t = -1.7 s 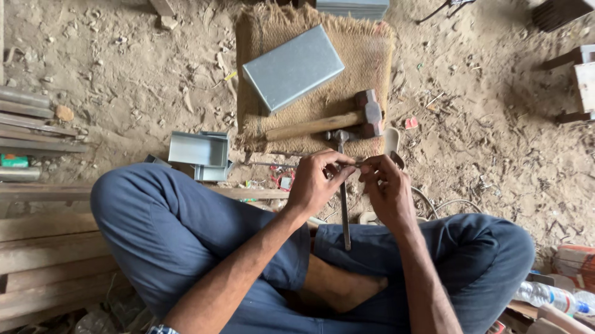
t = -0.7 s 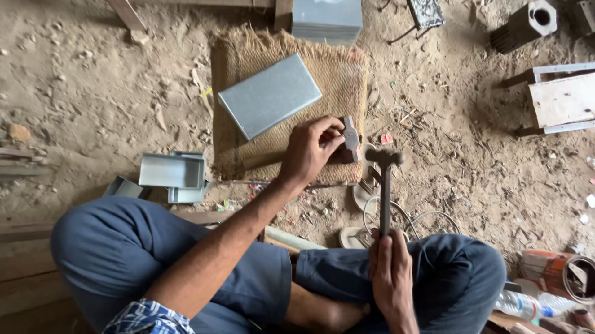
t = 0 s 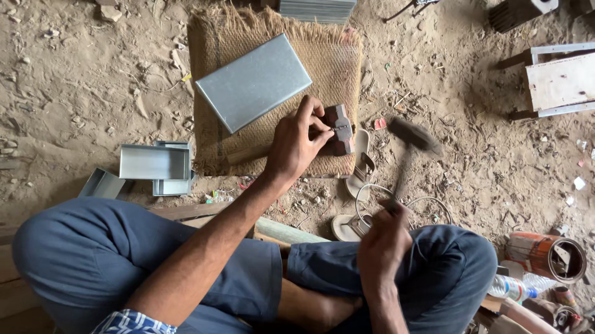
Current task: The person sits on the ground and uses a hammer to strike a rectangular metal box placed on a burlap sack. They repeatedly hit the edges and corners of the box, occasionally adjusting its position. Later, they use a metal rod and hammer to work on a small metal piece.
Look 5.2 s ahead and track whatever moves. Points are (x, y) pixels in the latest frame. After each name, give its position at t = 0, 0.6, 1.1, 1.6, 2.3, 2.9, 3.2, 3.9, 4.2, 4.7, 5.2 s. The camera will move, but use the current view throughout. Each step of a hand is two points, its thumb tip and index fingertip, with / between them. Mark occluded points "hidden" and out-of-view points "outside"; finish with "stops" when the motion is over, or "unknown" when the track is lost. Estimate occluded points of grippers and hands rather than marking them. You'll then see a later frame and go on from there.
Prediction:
small ball-peen hammer with metal handle: (401, 176) (381, 173) (396, 168) (364, 169) (385, 169) (396, 171) (362, 169) (366, 170) (354, 168) (359, 169) (375, 174)
left hand: (333, 133)/(321, 115) (332, 134)/(321, 116) (332, 134)/(323, 117) (332, 138)/(330, 126) (330, 133)/(328, 131) stops
right hand: (385, 209)/(383, 203) (378, 203)/(375, 204) (387, 207)/(406, 186) (365, 208)/(367, 176) (374, 207)/(383, 182) (376, 207)/(388, 184) (367, 206)/(370, 179) (369, 206)/(375, 179) (362, 205)/(364, 179) (365, 205)/(370, 179) (373, 207)/(379, 181)

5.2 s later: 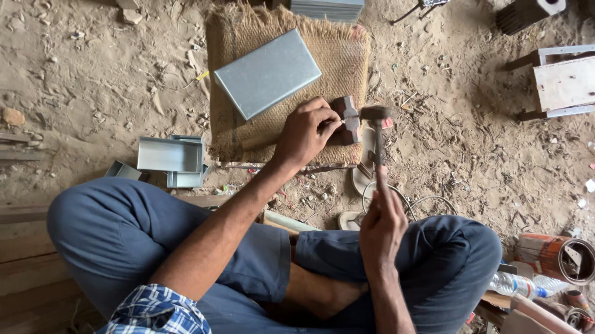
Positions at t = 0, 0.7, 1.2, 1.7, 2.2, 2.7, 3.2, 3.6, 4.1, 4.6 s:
small ball-peen hammer with metal handle: (379, 157) (383, 159) (387, 161) (389, 161) (375, 162) (368, 159) (390, 157) (367, 159) (362, 156) (355, 187)
small metal pin piece: (346, 120) (342, 123) (335, 113) (343, 114) (342, 110) (346, 113) (344, 118) (344, 119) (339, 118) (323, 138)
left hand: (338, 125)/(335, 123) (338, 126)/(333, 124) (334, 118)/(326, 122) (336, 122)/(336, 113) (337, 115)/(337, 107) (344, 117)/(339, 114) (337, 118)/(336, 117) (336, 121)/(337, 117) (333, 119)/(333, 117) (316, 142)/(315, 138)
right hand: (378, 191)/(383, 165) (383, 187)/(390, 163) (386, 189)/(395, 167) (387, 189)/(397, 167) (379, 196)/(384, 172) (373, 194)/(376, 165) (386, 194)/(395, 171) (372, 196)/(373, 166) (371, 192)/(373, 165) (365, 223)/(364, 194)

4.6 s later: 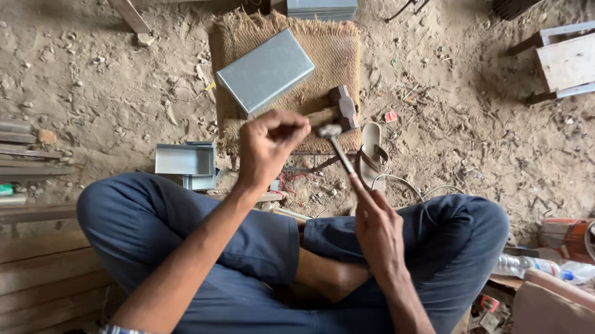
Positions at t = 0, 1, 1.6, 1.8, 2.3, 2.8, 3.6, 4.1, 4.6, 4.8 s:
small ball-peen hammer with metal handle: (350, 171) (331, 183) stops
small metal pin piece: (310, 124) (332, 161) (332, 161) (331, 162) (337, 169) (334, 166) (326, 158) (331, 162) stops
left hand: (303, 129)/(302, 125) (324, 166)/(323, 152) (326, 162)/(327, 160) (327, 161)/(328, 159) (332, 170)/(334, 165) (331, 164)/(331, 162) (322, 162)/(325, 155) (325, 163)/(329, 159) stops
right hand: (360, 202)/(355, 173) (334, 166)/(339, 156) (331, 166)/(335, 163) (331, 168)/(333, 165) (347, 173)/(341, 182) (359, 172)/(357, 180) (338, 171)/(341, 159) stops

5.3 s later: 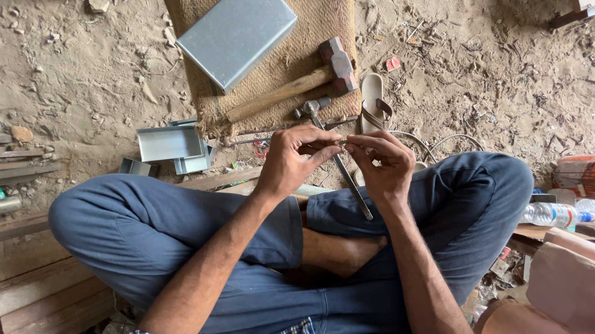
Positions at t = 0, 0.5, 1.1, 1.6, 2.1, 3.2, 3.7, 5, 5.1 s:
small metal pin piece: (342, 141) (342, 143) (341, 141) (341, 144) (340, 144) (342, 151) stops
left hand: (339, 150)/(339, 137) (336, 147)/(337, 139) (334, 145)/(336, 142) (337, 152)/(343, 149) (335, 148)/(340, 146) (341, 156)/(339, 152) (340, 157)/(340, 149) (339, 154)/(333, 152) (339, 154)/(334, 151)
right hand: (348, 145)/(350, 136) (348, 145)/(349, 139) (350, 145)/(350, 138) (345, 150)/(345, 138) (343, 151)/(345, 141) (347, 153)/(348, 148) (345, 155)/(345, 157) stops

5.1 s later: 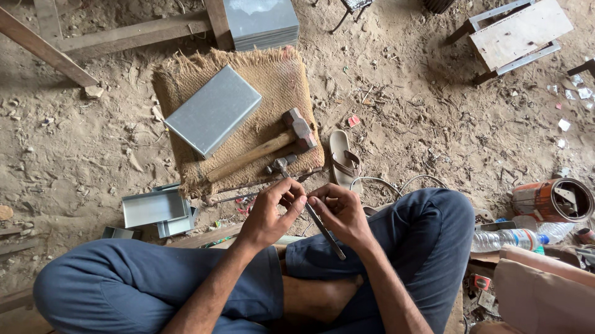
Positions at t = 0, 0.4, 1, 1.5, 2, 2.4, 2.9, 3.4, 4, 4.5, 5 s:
right hand: (311, 200)/(311, 201) (312, 202)/(312, 203) (310, 201)/(308, 194) (310, 201)/(307, 194) (308, 202)/(306, 196) (308, 204)/(308, 200) (312, 201)/(310, 205) (327, 194)/(323, 184) (313, 203)/(312, 197) (311, 203)/(311, 198) (310, 207)/(311, 210)

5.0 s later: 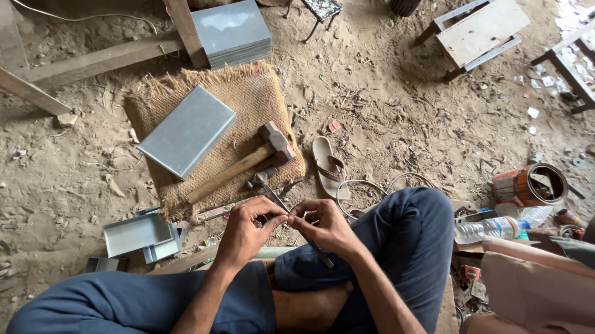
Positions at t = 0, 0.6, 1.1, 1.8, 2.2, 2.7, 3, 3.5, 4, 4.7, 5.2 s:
small metal pin piece: (288, 216) (278, 208) (275, 214) (278, 212) (280, 214) (279, 216) (281, 216) (284, 214) (276, 210) (278, 215) (290, 216)
left hand: (286, 219)/(285, 215) (276, 213)/(277, 209) (270, 219)/(275, 221) (274, 216)/(278, 217) (277, 217)/(274, 221) (278, 220)/(276, 221) (279, 221)/(276, 221) (280, 216)/(279, 216) (276, 212)/(274, 214) (276, 217)/(278, 220) (285, 217)/(283, 213)
right hand: (289, 220)/(291, 223) (297, 205)/(299, 203) (283, 221)/(282, 214) (284, 220)/(282, 214) (283, 220)/(285, 214) (283, 220)/(286, 215) (284, 219)/(288, 218) (289, 219)/(291, 221) (309, 205)/(310, 206) (283, 224)/(283, 216) (292, 221)/(292, 218)

